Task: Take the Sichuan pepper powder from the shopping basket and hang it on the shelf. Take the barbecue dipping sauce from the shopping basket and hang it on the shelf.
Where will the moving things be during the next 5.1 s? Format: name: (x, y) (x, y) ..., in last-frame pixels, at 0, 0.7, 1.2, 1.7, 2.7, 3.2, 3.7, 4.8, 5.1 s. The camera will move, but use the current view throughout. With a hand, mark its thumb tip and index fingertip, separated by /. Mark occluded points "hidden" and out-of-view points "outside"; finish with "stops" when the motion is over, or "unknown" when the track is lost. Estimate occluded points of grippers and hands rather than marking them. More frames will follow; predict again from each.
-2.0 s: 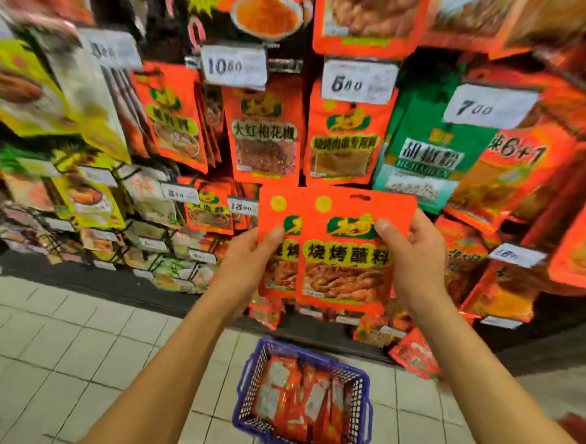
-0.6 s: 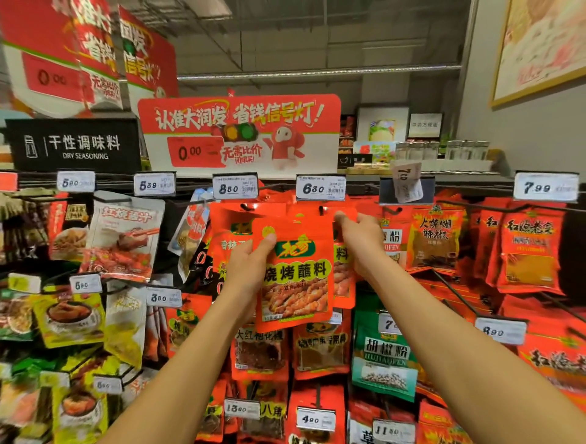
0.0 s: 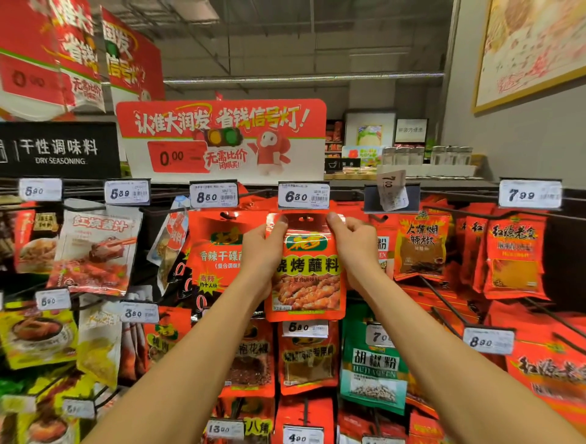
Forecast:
orange barbecue dipping seasoning packet: (306, 266) (312, 265) (309, 255) stops
left hand: (284, 219)/(292, 232) (286, 240)/(285, 239) (280, 235)/(272, 232) (277, 269)/(285, 269) outside outside outside outside outside
right hand: (331, 211)/(326, 229) (329, 231)/(332, 244) (325, 225)/(326, 239) (359, 271)/(352, 279) outside outside outside outside outside

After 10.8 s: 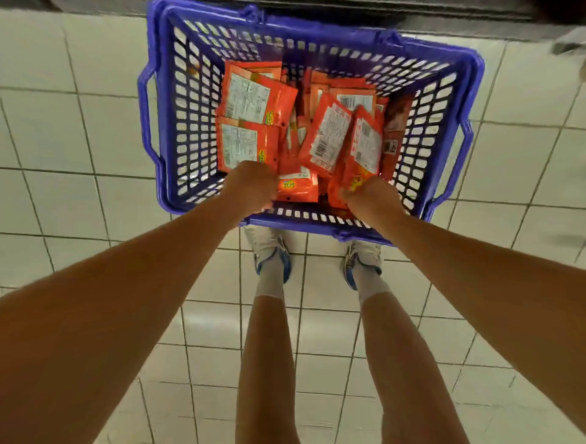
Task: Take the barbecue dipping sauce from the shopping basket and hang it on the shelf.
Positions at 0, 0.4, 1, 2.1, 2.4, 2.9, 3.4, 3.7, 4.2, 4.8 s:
orange barbecue dipping seasoning packet: (363, 154) (364, 150) (362, 151) (309, 162) (300, 160) (295, 154) (326, 118) (312, 78) hidden hidden
Sichuan pepper powder packet: (395, 136) (395, 136) (395, 136) (399, 115) (396, 119) (386, 119) (353, 165) (368, 140) hidden hidden
right hand: (340, 181)/(359, 199) (348, 183)/(347, 190) (354, 168)/(354, 174) (362, 142)/(400, 122) (361, 143)/(394, 128) (375, 138)/(374, 155) (384, 111)/(376, 114) (400, 61)/(406, 70) unknown

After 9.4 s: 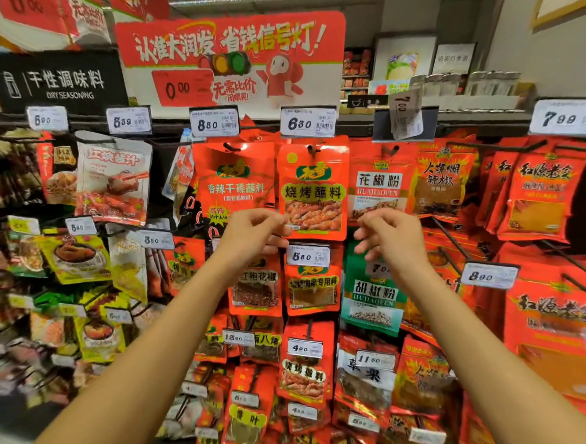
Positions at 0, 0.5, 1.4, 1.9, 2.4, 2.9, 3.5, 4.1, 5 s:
orange barbecue dipping seasoning packet: hidden outside outside outside outside outside outside outside (276, 432)
orange barbecue dipping seasoning packet: hidden hidden hidden hidden hidden outside outside outside (328, 436)
left hand: (281, 217)/(287, 225) (278, 405)/(285, 407) outside outside outside outside outside outside (285, 417)/(295, 421)
right hand: (364, 221)/(359, 228) (367, 433)/(361, 441) outside outside outside outside outside outside (339, 409)/(337, 410)

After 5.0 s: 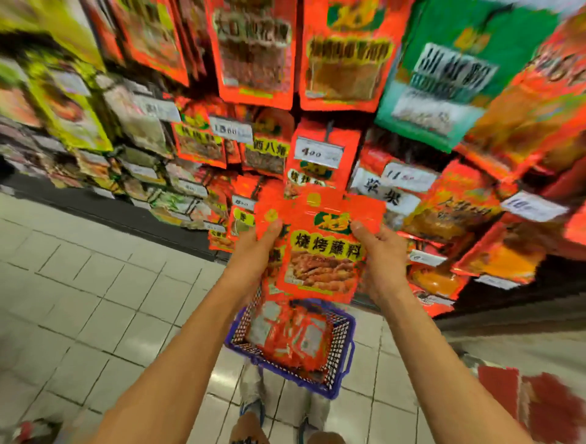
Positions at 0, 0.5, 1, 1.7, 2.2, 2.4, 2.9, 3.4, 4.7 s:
orange barbecue dipping seasoning packet: (273, 233) (266, 64) outside outside outside outside outside outside outside
orange barbecue dipping seasoning packet: (330, 244) (435, 37) outside outside outside hidden hidden hidden hidden
left hand: (284, 221)/(294, 227) outside outside outside outside outside outside outside (272, 158)/(284, 162)
right hand: (348, 223)/(345, 224) outside unknown

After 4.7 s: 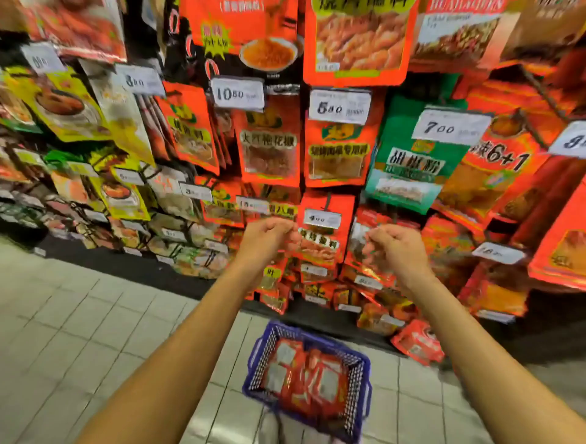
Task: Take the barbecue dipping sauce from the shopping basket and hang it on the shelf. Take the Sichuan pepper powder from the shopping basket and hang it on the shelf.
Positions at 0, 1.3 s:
left hand: (288, 227)/(298, 231) (291, 387)/(292, 390)
right hand: (371, 236)/(368, 244) (317, 386)/(330, 387)

